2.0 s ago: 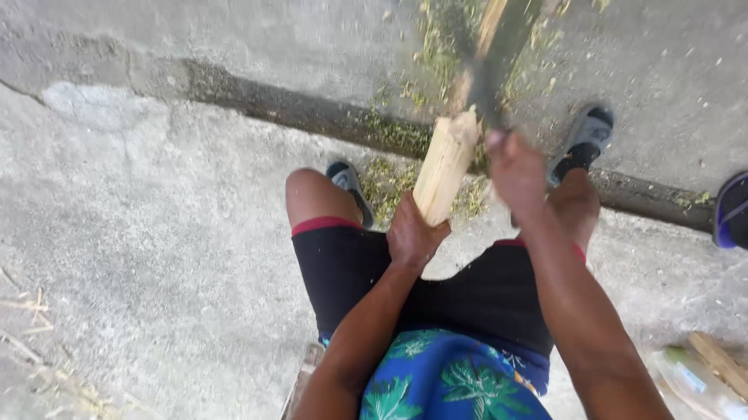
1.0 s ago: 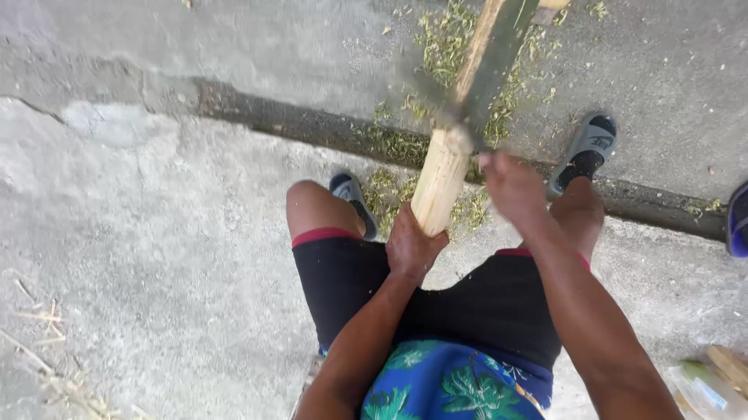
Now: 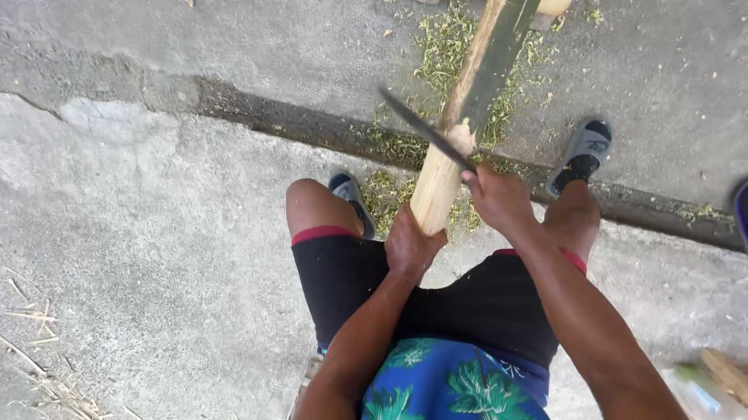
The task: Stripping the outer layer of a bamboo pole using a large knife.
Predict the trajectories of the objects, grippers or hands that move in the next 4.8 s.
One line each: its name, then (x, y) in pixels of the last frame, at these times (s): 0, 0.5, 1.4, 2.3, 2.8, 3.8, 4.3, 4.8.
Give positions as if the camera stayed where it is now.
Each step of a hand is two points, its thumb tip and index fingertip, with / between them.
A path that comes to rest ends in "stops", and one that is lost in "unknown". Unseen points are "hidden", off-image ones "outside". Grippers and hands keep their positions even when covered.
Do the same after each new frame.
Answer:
large knife with dark handle: (451, 152) (539, 97) (483, 106) (513, 83) (456, 125) (539, 84) (485, 117) (454, 143)
right hand: (481, 164)/(493, 179) (508, 145)/(508, 160) (494, 143)/(506, 162) (510, 124)/(519, 144) (484, 149)/(498, 159) (514, 129)/(519, 146) (495, 146)/(506, 162) (482, 155)/(496, 169)

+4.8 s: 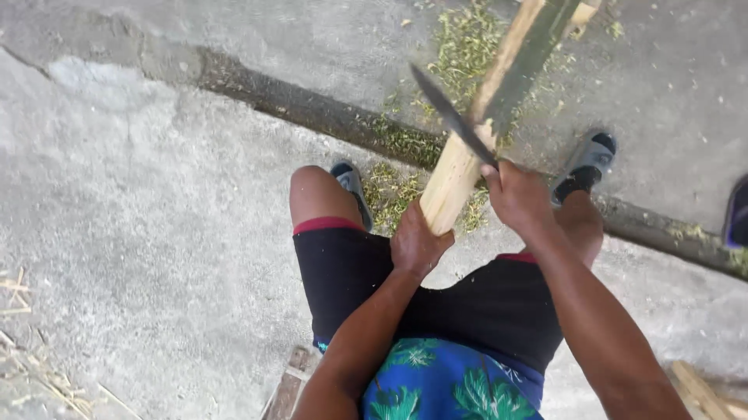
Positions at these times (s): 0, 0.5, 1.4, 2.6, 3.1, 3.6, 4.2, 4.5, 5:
large knife with dark handle: (472, 140) (545, 94) (527, 101) (545, 104) (459, 144) (455, 182) (443, 194) (441, 201) (441, 205)
right hand: (501, 155)/(511, 170) (524, 147)/(525, 156) (508, 148)/(519, 166) (521, 146)/(524, 166) (486, 167)/(501, 177) (465, 198)/(484, 194) (467, 195)/(490, 203) stops

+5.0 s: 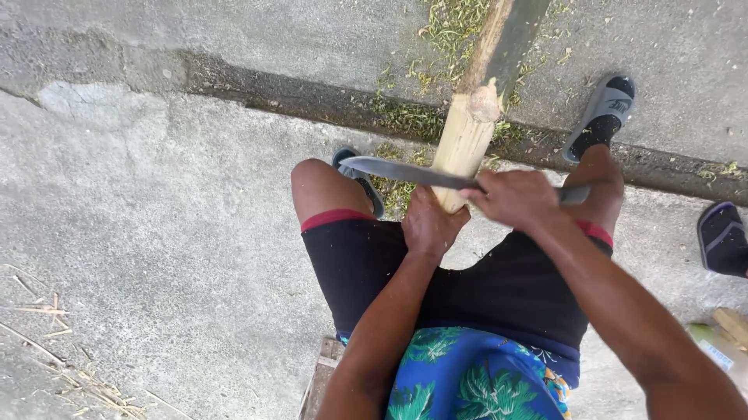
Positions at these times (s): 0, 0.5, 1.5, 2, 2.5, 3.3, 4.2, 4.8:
large knife with dark handle: (450, 181) (452, 172) (467, 129) (456, 158) (448, 158) (473, 120) (456, 146) (498, 66)
left hand: (465, 209)/(425, 176) (467, 210)/(425, 175) (468, 210)/(428, 177) (466, 208)/(424, 173) (467, 207)/(427, 173) (465, 206)/(425, 175) (464, 204)/(420, 170) (472, 169)/(428, 141)
right hand: (472, 170)/(499, 175) (471, 170)/(498, 176) (480, 157)/(506, 170) (471, 156)/(498, 163) (468, 160)/(492, 166) (472, 167)/(499, 171) (473, 160)/(500, 169) (494, 110)/(518, 128)

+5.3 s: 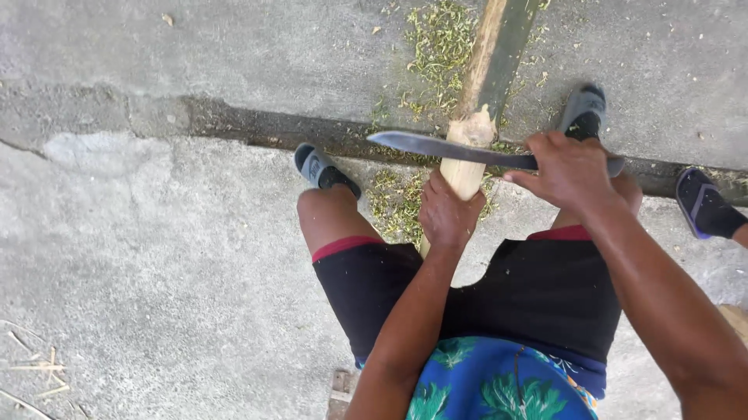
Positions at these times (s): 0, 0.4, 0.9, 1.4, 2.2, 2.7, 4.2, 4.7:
large knife with dark handle: (489, 156) (498, 167) (524, 132) (547, 8) (534, 29) (516, 89) (522, 21) (516, 49)
left hand: (481, 194)/(433, 172) (484, 199)/(451, 173) (490, 133)/(455, 130) (527, 10)/outside (521, 32)/(482, 16) (503, 95)/(468, 78) (514, 21)/outside (509, 55)/(480, 32)
right hand: (506, 181)/(533, 154) (535, 177)/(537, 165) (549, 132)/(567, 135) (539, 19)/(563, 38) (530, 41)/(553, 60) (519, 96)/(543, 115) (523, 29)/(548, 51) (521, 61)/(538, 80)

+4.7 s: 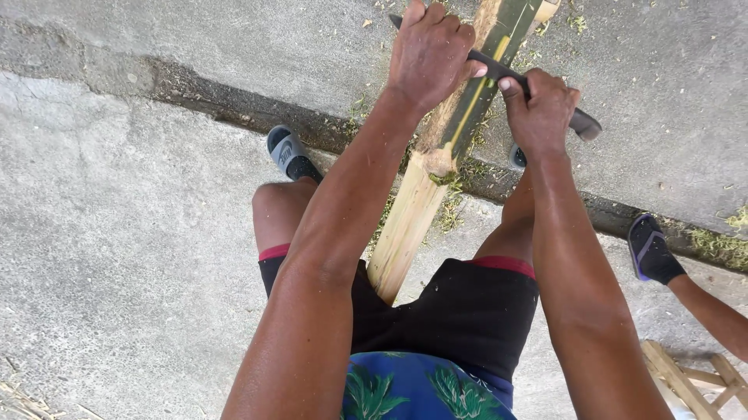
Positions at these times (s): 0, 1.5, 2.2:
large knife with dark handle: (494, 68) (504, 44) (460, 165)
right hand: (499, 80)/(513, 102) (511, 54)/(532, 75) (461, 177)/(483, 195)

